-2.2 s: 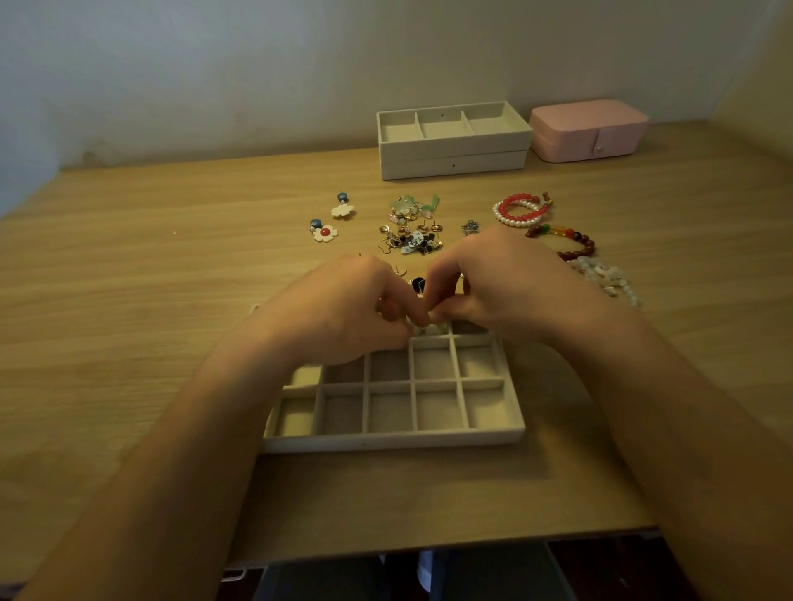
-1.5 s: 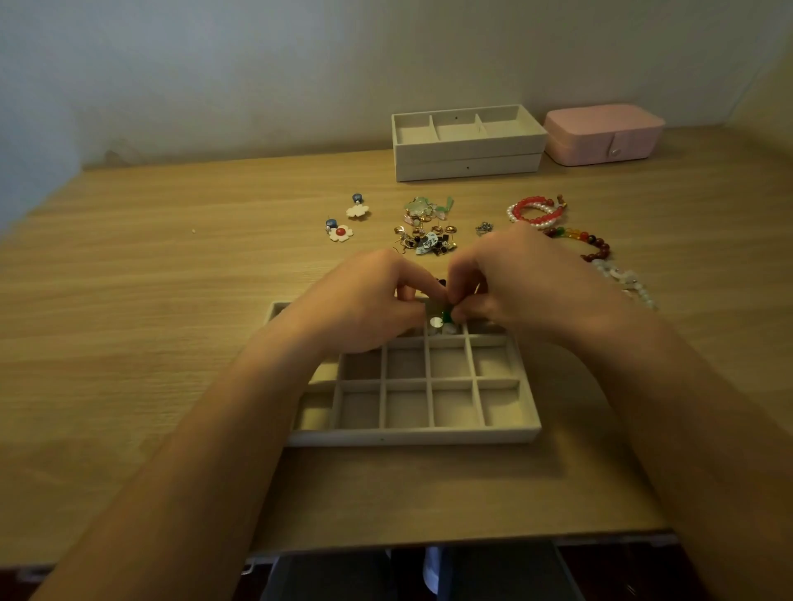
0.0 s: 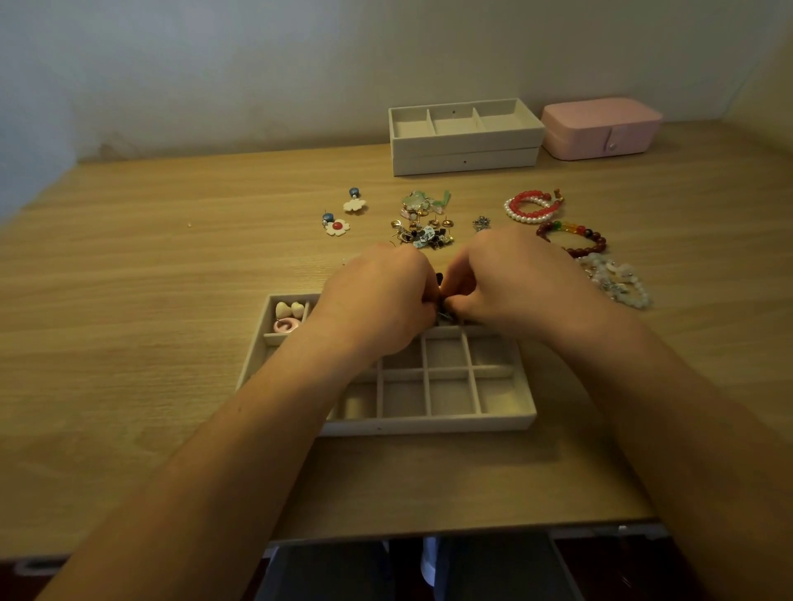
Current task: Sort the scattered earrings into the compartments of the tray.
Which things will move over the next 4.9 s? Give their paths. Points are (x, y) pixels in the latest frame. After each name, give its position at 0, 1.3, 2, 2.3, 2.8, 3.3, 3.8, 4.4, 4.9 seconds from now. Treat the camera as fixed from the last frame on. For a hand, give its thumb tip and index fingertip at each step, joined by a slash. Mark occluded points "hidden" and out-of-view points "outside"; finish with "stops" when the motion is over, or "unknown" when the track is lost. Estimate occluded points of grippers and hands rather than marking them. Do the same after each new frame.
green and white earrings: (444, 315) hidden (437, 310) (437, 310) (434, 307) (428, 307) (433, 307) (417, 317) (417, 317)
left hand: (430, 300)/(442, 296) (430, 296)/(441, 288) (431, 287)/(434, 283) (427, 278)/(435, 277) (407, 264)/(423, 270) (396, 279)/(437, 287) (392, 278)/(433, 291) (379, 274)/(410, 286) (387, 241)/(399, 259)
right hand: (445, 293)/(437, 295) (438, 301)/(437, 297) (440, 295)/(437, 297) (440, 294)/(437, 296) (451, 273)/(435, 280) (427, 291)/(425, 292) (441, 273)/(458, 273) (453, 264)/(446, 269) (418, 281)/(432, 267)

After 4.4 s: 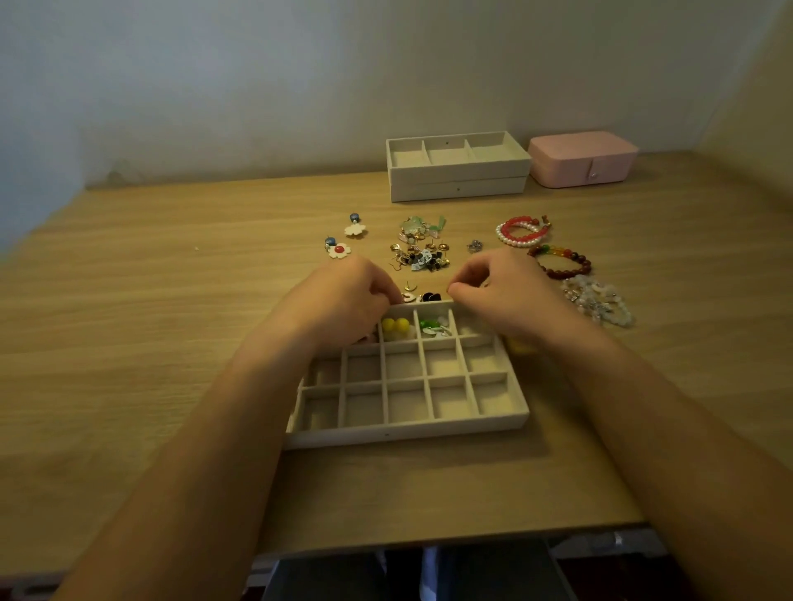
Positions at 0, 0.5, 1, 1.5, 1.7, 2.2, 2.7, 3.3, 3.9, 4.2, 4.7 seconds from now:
black square earring: (435, 297) (427, 296) (444, 284) (444, 251) (441, 257) (433, 263) (447, 308) (446, 340) stops
black square earring: (426, 296) (426, 296) (426, 296) (426, 296) (426, 296) (426, 296) (426, 296) (426, 296) (426, 296) (422, 296) (465, 254)
left hand: (381, 294)/(410, 305) (389, 263)/(400, 280) (424, 270)/(428, 261) (435, 262)/(438, 256) (434, 255)/(440, 260) (424, 268)/(431, 266) (428, 289)/(430, 288) (422, 298)/(428, 302) (419, 297)/(426, 302) (419, 297)/(427, 304) (455, 256)/(456, 248)
right hand: (449, 285)/(443, 289) (417, 301)/(430, 288) (444, 288)/(444, 282) (450, 258)/(440, 245) (450, 259)/(436, 243) (438, 263)/(436, 265) (445, 301)/(450, 304) (438, 325)/(440, 329) (433, 286)/(409, 283) (422, 297)/(411, 298) (470, 261)/(461, 247)

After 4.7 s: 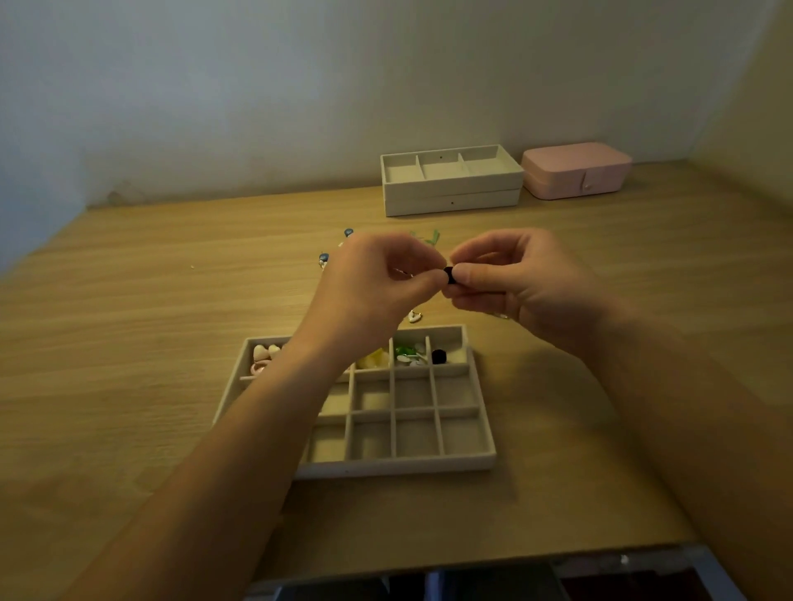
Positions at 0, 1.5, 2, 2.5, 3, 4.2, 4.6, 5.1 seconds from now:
black square earring: (450, 274) (455, 346) (455, 352) stops
left hand: (444, 274)/(445, 266) (463, 335)/(461, 327) (465, 339)/(465, 331) (438, 330)/(442, 326) (449, 340)/(448, 335) (373, 315)/(381, 312) (323, 341)/(321, 340) (353, 268)/(353, 286)
right hand: (458, 279)/(449, 264) (463, 311)/(462, 315) (465, 314)/(464, 320) (470, 309)/(464, 315) (450, 338)/(445, 340) (443, 308)/(445, 312) (451, 325)/(450, 328) (403, 320)/(408, 311)

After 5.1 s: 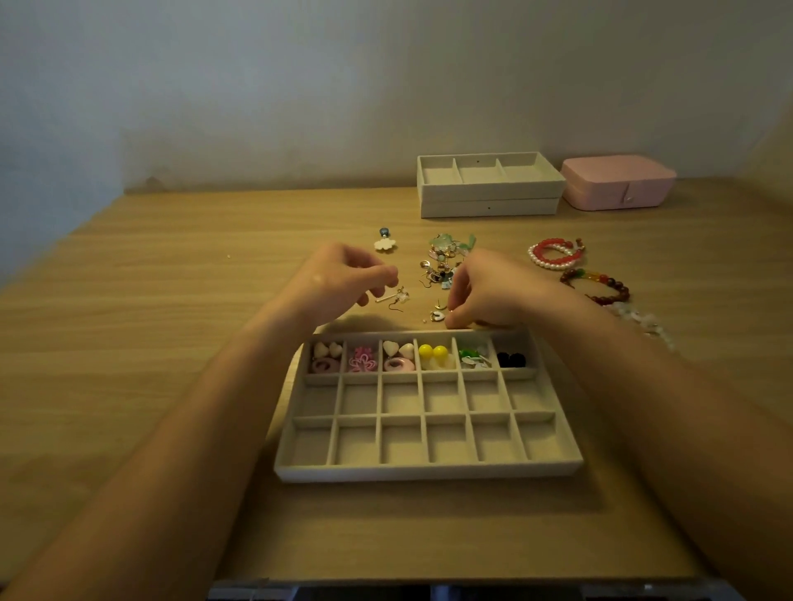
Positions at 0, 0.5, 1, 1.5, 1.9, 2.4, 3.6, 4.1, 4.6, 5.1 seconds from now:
white and gold heart earring: (450, 318) (422, 271) (383, 257) (321, 373) (318, 403) (314, 405) stops
white and gold heart earring: (437, 316) (437, 316) (437, 316) hidden hidden hidden (433, 316) (416, 289) (346, 280) (335, 371)
left hand: (395, 268)/(393, 286) (419, 271)/(417, 262) (379, 256)/(383, 244) (318, 379)/(317, 370) (317, 393)/(327, 387) (298, 376)/(311, 388) (412, 287)/(428, 291) (403, 284)/(402, 275) (342, 282)/(338, 269) (325, 369)/(328, 361)
right hand: (440, 323)/(446, 315) (418, 275)/(416, 269) (390, 261)/(385, 253) (318, 369)/(320, 372) (323, 360)/(328, 374) (337, 383)/(305, 394) (424, 313)/(426, 308) (414, 286)/(417, 279) (347, 276)/(347, 264) (331, 368)/(335, 369)

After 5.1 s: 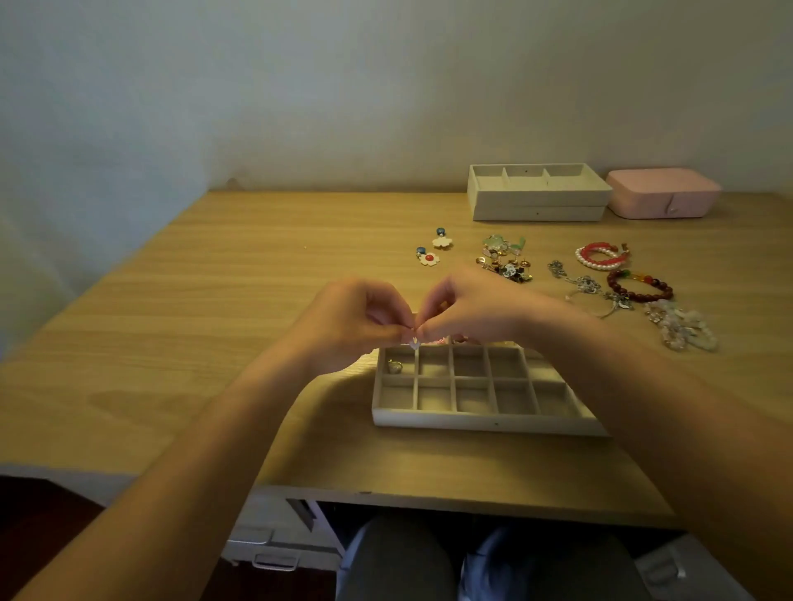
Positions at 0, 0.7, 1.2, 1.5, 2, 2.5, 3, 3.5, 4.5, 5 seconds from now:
white and gold heart earring: (414, 341) (403, 367) stops
thin dangling hook earrings: (455, 287) (455, 287) (455, 287) (455, 287) (455, 287) (454, 288) (453, 289) (451, 292) (453, 253) (453, 239)
left hand: (408, 338)/(412, 331) (385, 353)/(402, 362) (376, 350)/(403, 362) (379, 348)/(403, 364) (387, 350)/(404, 363) (392, 290)/(419, 299) (425, 247)/(446, 243) (413, 244)/(434, 244) (445, 236)/(444, 229) (435, 233)/(435, 219)
right hand: (413, 337)/(416, 338) (396, 355)/(398, 356) (408, 343)/(392, 355) (416, 352)/(397, 370) (415, 355)/(396, 366) (442, 281)/(429, 292) (458, 287)/(448, 285) (450, 289)/(452, 287) (448, 234)/(447, 241) (474, 240)/(462, 241)

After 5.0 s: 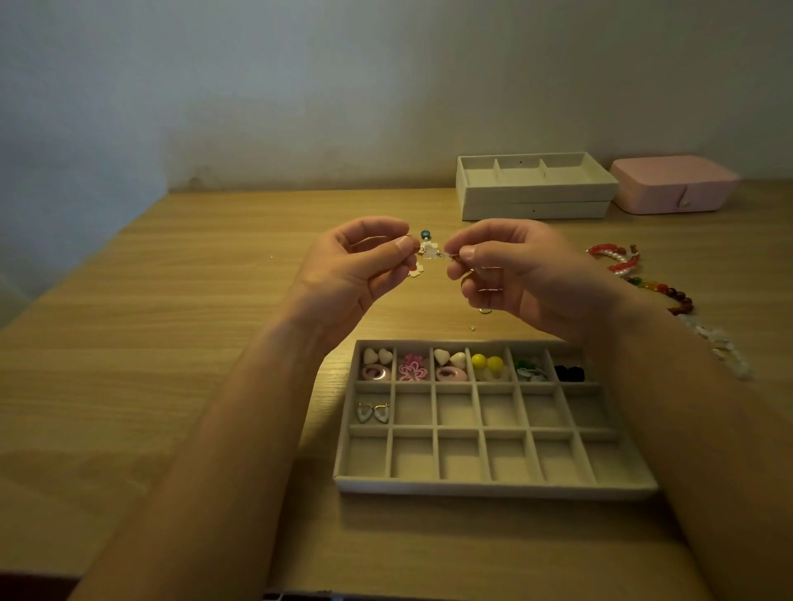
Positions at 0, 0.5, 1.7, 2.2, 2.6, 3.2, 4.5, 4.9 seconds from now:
thin dangling hook earrings: (434, 254) (433, 282) (409, 402) (408, 404) (405, 401) (409, 402) (410, 406) (412, 410)
left hand: (410, 248)/(410, 230) (410, 266)/(411, 250) (397, 386)/(409, 371) (392, 382)/(402, 366) (399, 395)/(407, 375) (399, 393)/(405, 376) (409, 386)/(414, 371) (409, 392)/(409, 361)
right hand: (459, 255)/(444, 256) (455, 291)/(452, 298) (414, 409)/(408, 408) (413, 409)/(411, 412) (397, 403)/(406, 400) (408, 392)/(407, 398) (435, 396)/(410, 410) (432, 380)/(402, 389)

